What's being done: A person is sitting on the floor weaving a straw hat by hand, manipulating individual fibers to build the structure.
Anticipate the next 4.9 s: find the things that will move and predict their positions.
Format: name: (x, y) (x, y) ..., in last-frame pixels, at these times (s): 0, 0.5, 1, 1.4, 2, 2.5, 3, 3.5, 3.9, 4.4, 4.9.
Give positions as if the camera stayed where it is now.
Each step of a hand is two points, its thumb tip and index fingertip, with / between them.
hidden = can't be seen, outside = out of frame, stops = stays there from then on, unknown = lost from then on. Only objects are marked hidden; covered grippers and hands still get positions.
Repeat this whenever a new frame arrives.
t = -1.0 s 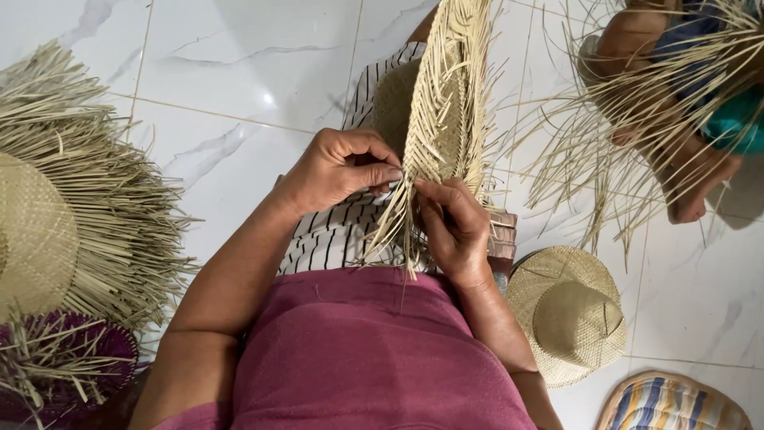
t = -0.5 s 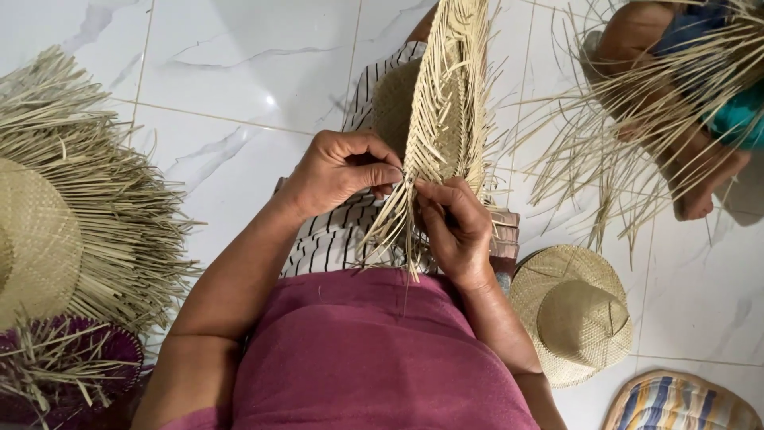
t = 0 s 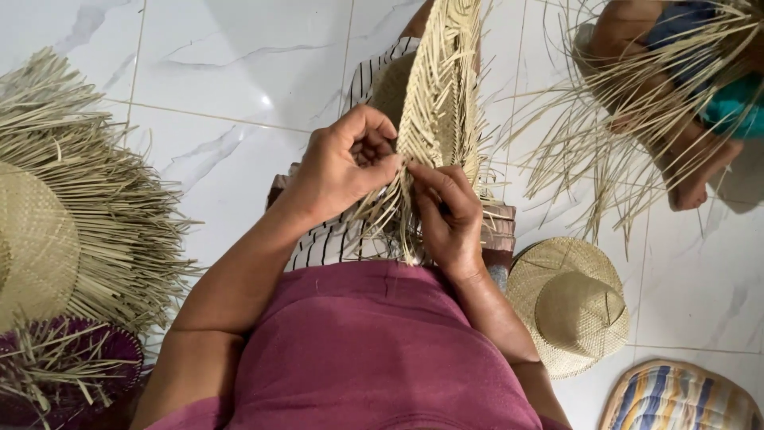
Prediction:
partly woven straw hat: (438, 110) (440, 105) (435, 99) (431, 97) (433, 97) (436, 106) (449, 139) (452, 131) (448, 128) stops
left hand: (396, 161)/(390, 137) (413, 161)/(407, 168) (398, 157)/(393, 168) (390, 152)/(383, 165) (389, 152)/(384, 163) (384, 149)/(390, 166) (387, 162)/(399, 165) (386, 165)/(401, 155) (397, 164)/(394, 150) (393, 158)/(393, 155) (407, 164)/(400, 160)
right hand: (420, 186)/(411, 169) (418, 181)/(412, 163) (422, 197)/(402, 162) (429, 211)/(404, 176) (432, 219)/(414, 190) (506, 199)/(505, 166) (458, 213)/(450, 189) (433, 205)/(417, 183) (431, 204)/(411, 181) (427, 203)/(406, 179) (425, 198)/(415, 181)

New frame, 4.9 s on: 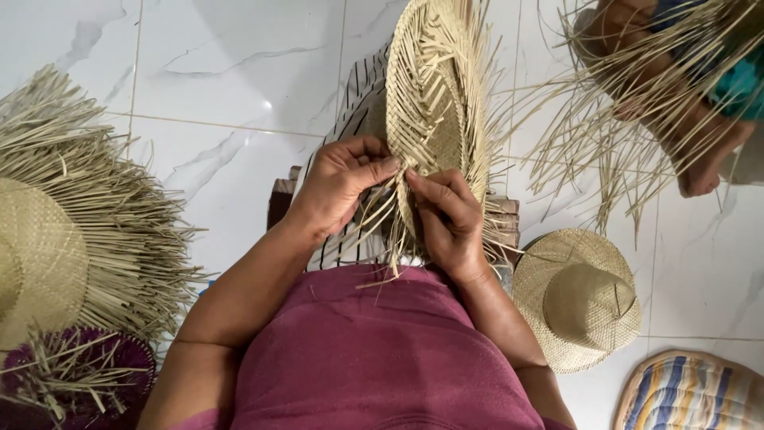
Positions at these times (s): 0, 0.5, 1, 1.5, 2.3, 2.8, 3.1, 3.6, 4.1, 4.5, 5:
partly woven straw hat: (437, 117) (440, 115) (443, 119) (446, 121) (449, 130) (448, 129) (447, 127) (447, 123) stops
left hand: (399, 159)/(392, 156) (377, 157)/(394, 147) (389, 167)/(401, 145) (371, 178)/(393, 178) (386, 171)/(403, 171) (383, 162)/(397, 162) (393, 178)/(396, 178) (389, 312)/(385, 323) (384, 170)/(395, 170) (393, 179)/(402, 181) (374, 165)/(387, 165)
right hand: (420, 193)/(409, 176) (421, 190)/(401, 169) (418, 188)/(410, 175) (417, 188)/(413, 186) (412, 193)/(405, 180) (411, 191)/(404, 182) (409, 193)/(400, 180) (403, 189)/(396, 179) (412, 193)/(404, 178) (410, 192)/(401, 177) (422, 182)/(415, 167)

